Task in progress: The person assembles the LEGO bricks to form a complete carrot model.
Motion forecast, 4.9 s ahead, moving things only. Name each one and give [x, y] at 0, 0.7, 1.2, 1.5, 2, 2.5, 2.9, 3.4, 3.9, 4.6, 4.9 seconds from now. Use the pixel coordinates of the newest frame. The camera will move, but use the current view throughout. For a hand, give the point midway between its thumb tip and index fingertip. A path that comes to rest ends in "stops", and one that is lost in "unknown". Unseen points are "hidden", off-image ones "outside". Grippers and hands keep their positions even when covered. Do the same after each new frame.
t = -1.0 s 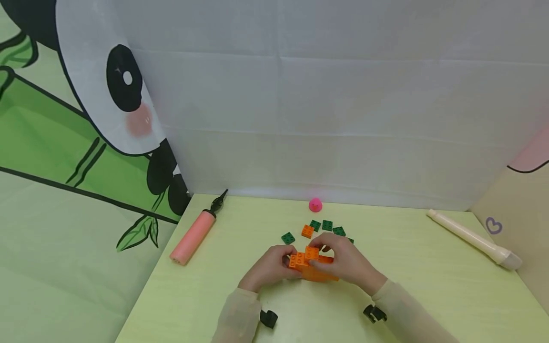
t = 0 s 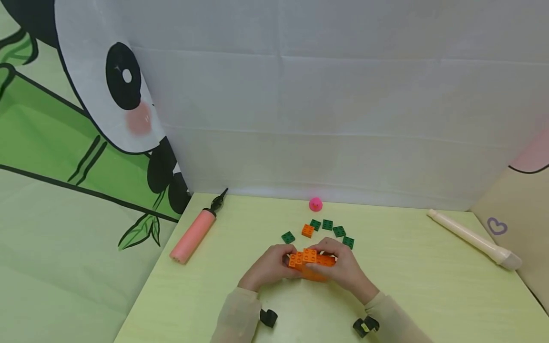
small orange LEGO brick: [307, 231] [307, 231] [307, 231] [307, 231] [307, 231] [307, 231] [307, 231] [307, 230] [308, 230] [324, 233] [330, 243]
right hand: [298, 257] [299, 259] [297, 254] [297, 255] [297, 255] [303, 235] [303, 228] [299, 231] [299, 231] [313, 235] [318, 244]

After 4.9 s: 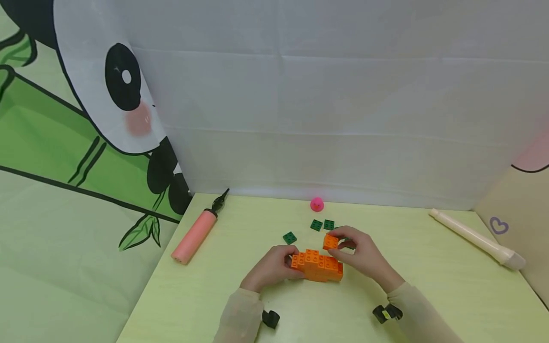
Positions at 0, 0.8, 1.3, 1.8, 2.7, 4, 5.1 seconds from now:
small orange LEGO brick: [330, 243] [326, 258] stops
green square LEGO plate: [350, 241] [350, 241] [350, 241] [350, 241] [349, 242] [346, 241] [333, 257]
right hand: [319, 244] [313, 259] [313, 261] [312, 261] [342, 238] [336, 241] [321, 260]

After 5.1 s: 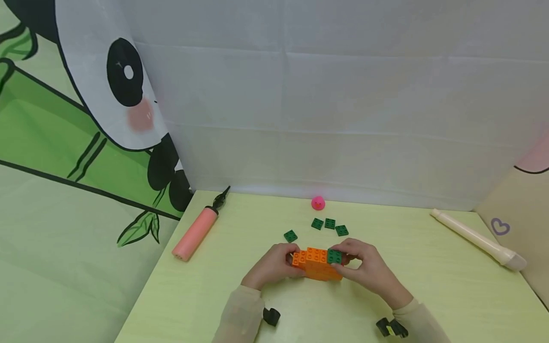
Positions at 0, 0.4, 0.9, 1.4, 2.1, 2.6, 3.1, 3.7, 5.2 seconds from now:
orange LEGO carrot body: [319, 269] [319, 268] [321, 263] [324, 258] [329, 251] [327, 250] [326, 249] [323, 255] [326, 256]
small orange LEGO brick: [313, 254] [314, 254] [314, 250] [317, 245] [323, 238] [321, 238] [321, 237] [319, 243] [321, 243]
small orange LEGO brick: [323, 255] [324, 255] [324, 250] [327, 245] [332, 238] [331, 238] [332, 237] [330, 243] [330, 243]
green square LEGO plate: [335, 256] [334, 257] [336, 250] [339, 246] [343, 237] [343, 236] [343, 236] [341, 243] [340, 243]
green square LEGO plate: [291, 235] [291, 235] [291, 235] [291, 235] [291, 235] [291, 235] [291, 235] [288, 233] [305, 244]
left hand: [297, 266] [297, 266] [298, 262] [301, 258] [308, 251] [300, 249] [287, 225] [287, 231] [308, 240]
right hand: [322, 259] [322, 259] [319, 252] [323, 248] [328, 242] [328, 242] [328, 242] [325, 248] [325, 248]

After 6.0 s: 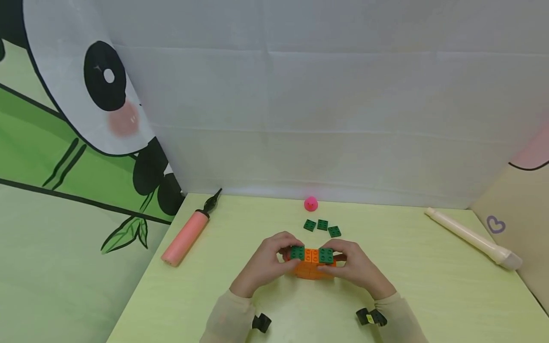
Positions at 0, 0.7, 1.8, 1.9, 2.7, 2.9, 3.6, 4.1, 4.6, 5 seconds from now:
green square LEGO plate: [310, 225] [310, 225] [312, 222] [313, 222] [304, 229] [302, 228] [299, 228] [311, 246] [313, 253] [312, 252]
left hand: [294, 254] [297, 254] [301, 224] [302, 225] [296, 232] [294, 229] [293, 230] [303, 247] [306, 253] [310, 253]

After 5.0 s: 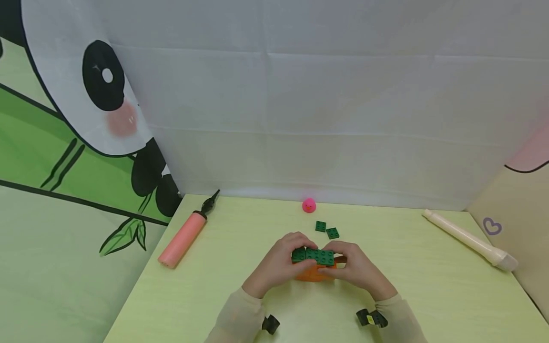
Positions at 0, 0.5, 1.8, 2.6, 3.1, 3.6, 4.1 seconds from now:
green square LEGO plate: [333, 232] [333, 232] [333, 232] [333, 232] [332, 235] [336, 239] [337, 243]
left hand: [310, 256] [309, 257] [293, 262] [294, 263] [295, 263] [293, 267] [292, 267]
right hand: [310, 263] [311, 264] [311, 264] [329, 235] [324, 232] [326, 240] [326, 243]

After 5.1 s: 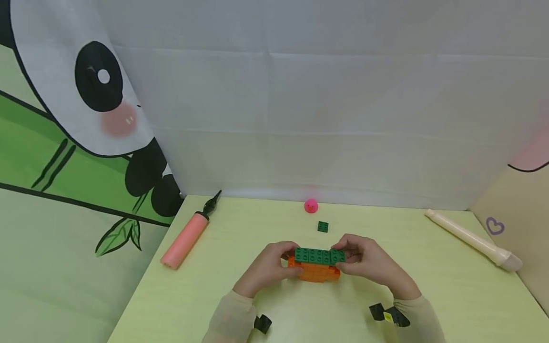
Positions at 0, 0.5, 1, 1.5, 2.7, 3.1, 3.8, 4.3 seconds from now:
green square LEGO plate: [323, 227] [323, 227] [323, 227] [323, 227] [323, 227] [323, 227] [307, 234] [300, 228]
left hand: [297, 263] [296, 263] [296, 263] [295, 261] [291, 240] [302, 232] [300, 237] [295, 229]
right hand: [327, 259] [323, 259] [322, 258] [313, 260] [313, 264] stops

